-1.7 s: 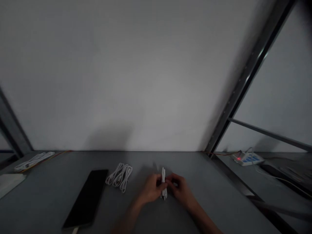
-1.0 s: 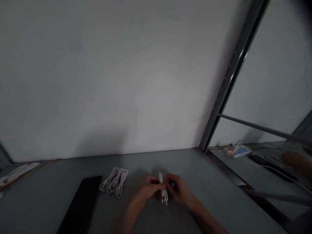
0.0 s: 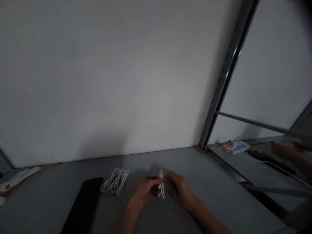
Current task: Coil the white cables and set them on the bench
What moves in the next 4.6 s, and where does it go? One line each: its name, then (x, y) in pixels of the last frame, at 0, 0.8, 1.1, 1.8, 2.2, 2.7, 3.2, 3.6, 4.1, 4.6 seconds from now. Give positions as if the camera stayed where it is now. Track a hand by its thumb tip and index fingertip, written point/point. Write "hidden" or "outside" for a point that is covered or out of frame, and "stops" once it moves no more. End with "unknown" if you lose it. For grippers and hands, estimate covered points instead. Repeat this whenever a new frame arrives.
coiled white USB cable: (161, 184) (162, 179) (162, 180) (163, 178) (162, 178) (162, 177) (164, 177) (165, 179) (163, 183) (163, 183)
thin twist tie: hidden hidden hidden hidden hidden hidden (158, 175) (148, 171) (157, 173) (163, 177)
left hand: (165, 180)/(162, 184) (164, 179)/(165, 182) (164, 181)/(165, 181) (163, 181)/(166, 185) (165, 176)/(164, 182) (161, 172)/(163, 180) (160, 174)/(161, 182) (152, 171)/(153, 178) (160, 170)/(158, 178) (164, 176)/(161, 182)
right hand: (166, 180)/(164, 185) (162, 178)/(166, 184) (164, 178)/(166, 185) (162, 180)/(164, 187) (165, 174)/(164, 178) (161, 184)/(157, 185) (161, 183)/(159, 187) (165, 185)/(163, 186) (163, 175)/(165, 180) (164, 177)/(168, 184)

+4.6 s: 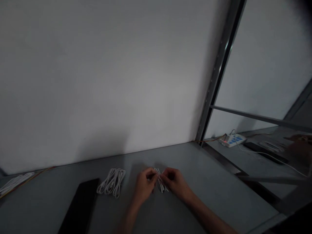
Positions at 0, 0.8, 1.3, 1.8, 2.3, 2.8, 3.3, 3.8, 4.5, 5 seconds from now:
coiled white USB cable: (160, 181) (160, 181) (160, 181) (160, 181) (160, 181) (157, 178) (154, 176) (156, 175) (158, 177) (156, 175)
left hand: (160, 173)/(158, 179) (158, 172)/(157, 180) (153, 173)/(155, 180) unknown
right hand: (160, 175)/(165, 181) (163, 174)/(165, 179) (164, 173)/(163, 181) (161, 169)/(161, 176) (163, 166)/(165, 172) (156, 183)/(158, 183) (159, 185)/(154, 175) (159, 173)/(156, 173) (160, 169)/(158, 170) (160, 171)/(162, 169)

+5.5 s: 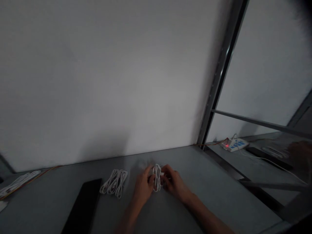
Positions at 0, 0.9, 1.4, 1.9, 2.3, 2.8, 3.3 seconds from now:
left hand: (155, 175)/(157, 170) (155, 175)/(157, 183) (155, 177)/(158, 183) (154, 178)/(156, 178) (159, 178)/(159, 185) (162, 175)/(161, 173) (164, 175)/(162, 177)
right hand: (161, 176)/(161, 174) (161, 179)/(159, 181) (162, 180)/(159, 183) (159, 179)/(158, 180) (157, 183)/(158, 187) (158, 178)/(162, 181) unknown

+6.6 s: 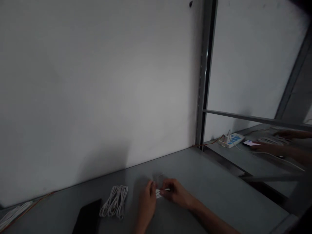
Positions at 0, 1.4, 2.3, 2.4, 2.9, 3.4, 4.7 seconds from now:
coiled white USB cable: (158, 193) (157, 181) (154, 180) (155, 180) (156, 179) (156, 180) (156, 183)
right hand: (160, 194)/(165, 195) (156, 178)/(156, 181) (153, 181)/(155, 186) (153, 181)/(156, 186) (153, 181)/(158, 187) (155, 183)/(158, 188) (157, 184)/(160, 189)

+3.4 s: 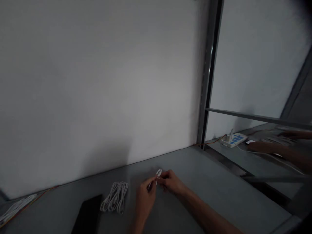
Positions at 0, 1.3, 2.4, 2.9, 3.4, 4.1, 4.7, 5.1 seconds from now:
coiled white USB cable: (156, 177) (156, 180) (152, 183) (152, 183) (154, 180) stops
left hand: (156, 181)/(159, 177) (155, 184)/(161, 176) (153, 181)/(156, 178) (155, 184)/(157, 182) (155, 179)/(156, 177) (154, 179)/(155, 177) (153, 175)/(153, 171) (157, 180)/(159, 176)
right hand: (155, 180)/(158, 185) (157, 181)/(160, 186) (158, 181)/(154, 180) (158, 182)/(152, 184) (157, 182)/(156, 184) (155, 180)/(155, 186) (155, 177)/(160, 181) (154, 177)/(158, 184)

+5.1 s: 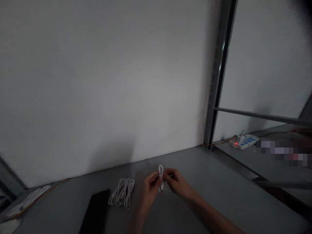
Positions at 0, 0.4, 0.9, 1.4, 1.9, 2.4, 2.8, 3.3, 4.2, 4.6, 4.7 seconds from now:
coiled white USB cable: (161, 177) (165, 175) (160, 177) (167, 175) (160, 179) (161, 178) (160, 178) (160, 176) (160, 172) (163, 175) (162, 175)
left hand: (164, 177)/(165, 173) (160, 175)/(161, 171) (163, 176)/(163, 179) (159, 176)/(163, 171) (159, 176)/(161, 169) (165, 177)/(162, 168) (165, 177)/(162, 167) (164, 176)/(163, 168) (163, 175)/(162, 167) (164, 177)/(164, 169) (164, 176)/(164, 169)
right hand: (160, 174)/(165, 181) (162, 175)/(166, 177) (163, 178)/(163, 182) (164, 175)/(168, 179) (161, 173)/(167, 180) (162, 173)/(166, 180) (162, 173)/(165, 179) (161, 174)/(163, 178) (164, 171)/(166, 176) (166, 175)/(171, 176) (166, 174)/(170, 177)

